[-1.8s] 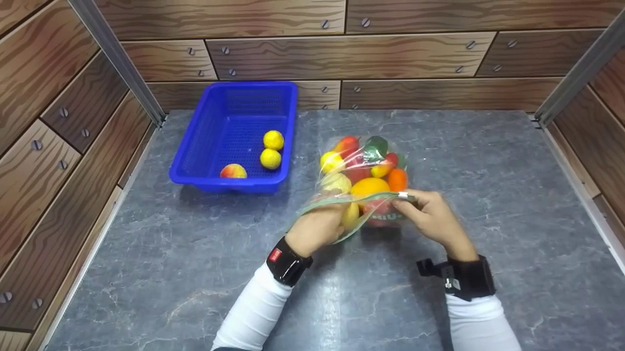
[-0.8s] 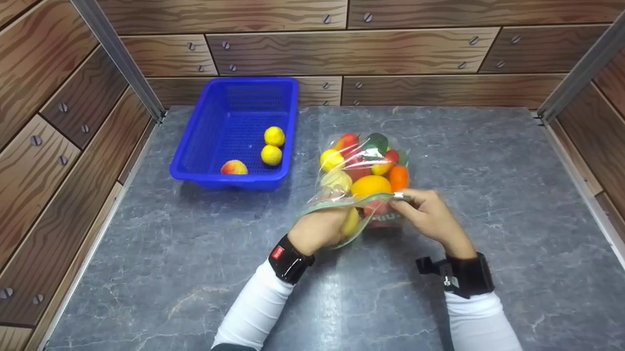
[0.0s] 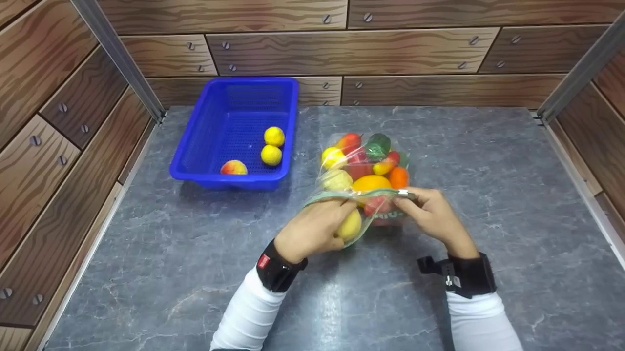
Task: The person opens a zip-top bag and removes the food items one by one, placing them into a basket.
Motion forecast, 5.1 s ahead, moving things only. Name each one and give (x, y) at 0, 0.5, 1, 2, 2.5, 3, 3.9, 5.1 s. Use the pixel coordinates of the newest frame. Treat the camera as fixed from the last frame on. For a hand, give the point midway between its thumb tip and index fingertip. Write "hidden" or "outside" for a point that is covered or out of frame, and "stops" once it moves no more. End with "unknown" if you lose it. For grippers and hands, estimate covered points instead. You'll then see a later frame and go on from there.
pale yellow round pear: (347, 224) (348, 224) (352, 219) (291, 149) (264, 147) (262, 152) (263, 160) (251, 162)
left hand: (359, 227) (365, 226) (365, 223) (297, 154) (274, 151) (273, 153) (275, 164) (335, 191)

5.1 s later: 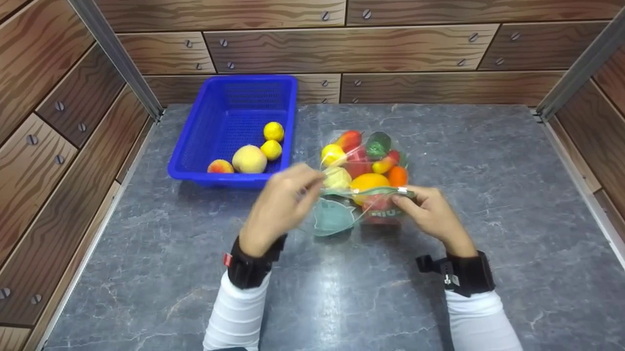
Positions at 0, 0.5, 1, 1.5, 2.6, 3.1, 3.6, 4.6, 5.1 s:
pinkish-red apple: (378, 207) (378, 207) (378, 207) (371, 211) (350, 218) (346, 220) (343, 220) (278, 145) (232, 140)
left hand: (334, 190) (357, 219) (361, 217) (377, 216) (359, 223) (354, 224) (351, 221) (288, 152) (243, 145)

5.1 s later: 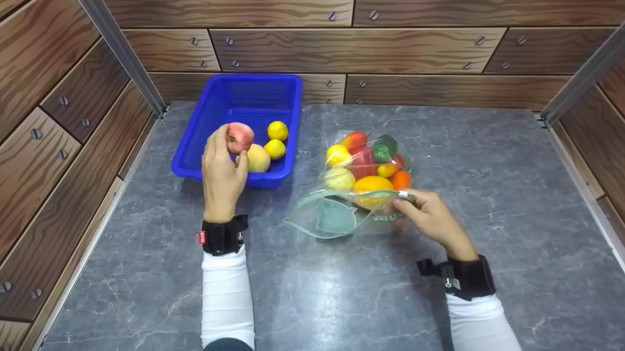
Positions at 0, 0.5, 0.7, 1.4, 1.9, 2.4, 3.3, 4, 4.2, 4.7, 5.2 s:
pinkish-red apple: (238, 138) (228, 142) (229, 142) (226, 143) (241, 116) stops
left hand: (248, 144) (239, 146) (240, 147) (236, 150) (243, 158) (308, 175) (351, 218) (383, 195) (387, 198) (381, 200) (390, 205)

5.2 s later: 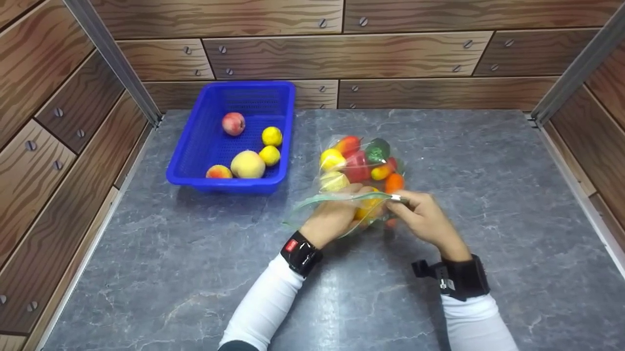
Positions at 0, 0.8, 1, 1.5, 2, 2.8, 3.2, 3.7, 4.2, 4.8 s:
large orange: (366, 203) (367, 208) (367, 210) (363, 212) (352, 211) (349, 217) (345, 217) (336, 204) (304, 171) (239, 136)
left hand: (384, 208) (380, 211) (383, 211) (376, 217) (363, 213) (360, 220) (357, 219) (347, 207) (313, 176) (250, 142)

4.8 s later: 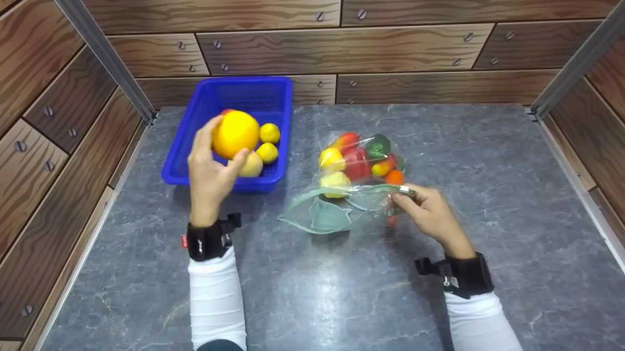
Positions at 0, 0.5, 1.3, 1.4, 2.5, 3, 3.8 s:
large orange: (235, 135) (216, 136) (222, 141) (222, 142) (217, 148) (212, 152) (212, 152)
left hand: (247, 140) (228, 140) (234, 144) (234, 145) (235, 150) (281, 153) (356, 222)

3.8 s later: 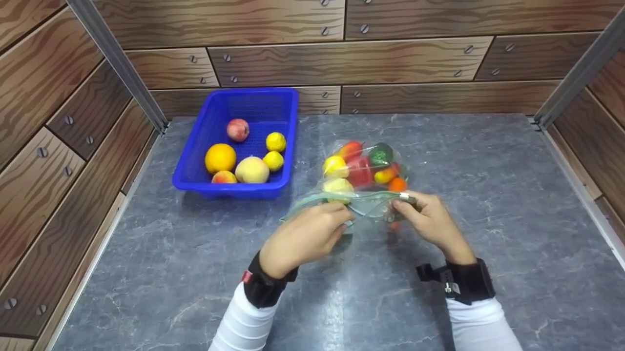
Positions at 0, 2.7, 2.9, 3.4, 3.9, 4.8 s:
small yellow-green cabbage: (338, 191) hidden (344, 219) (348, 219) (349, 226) (346, 199)

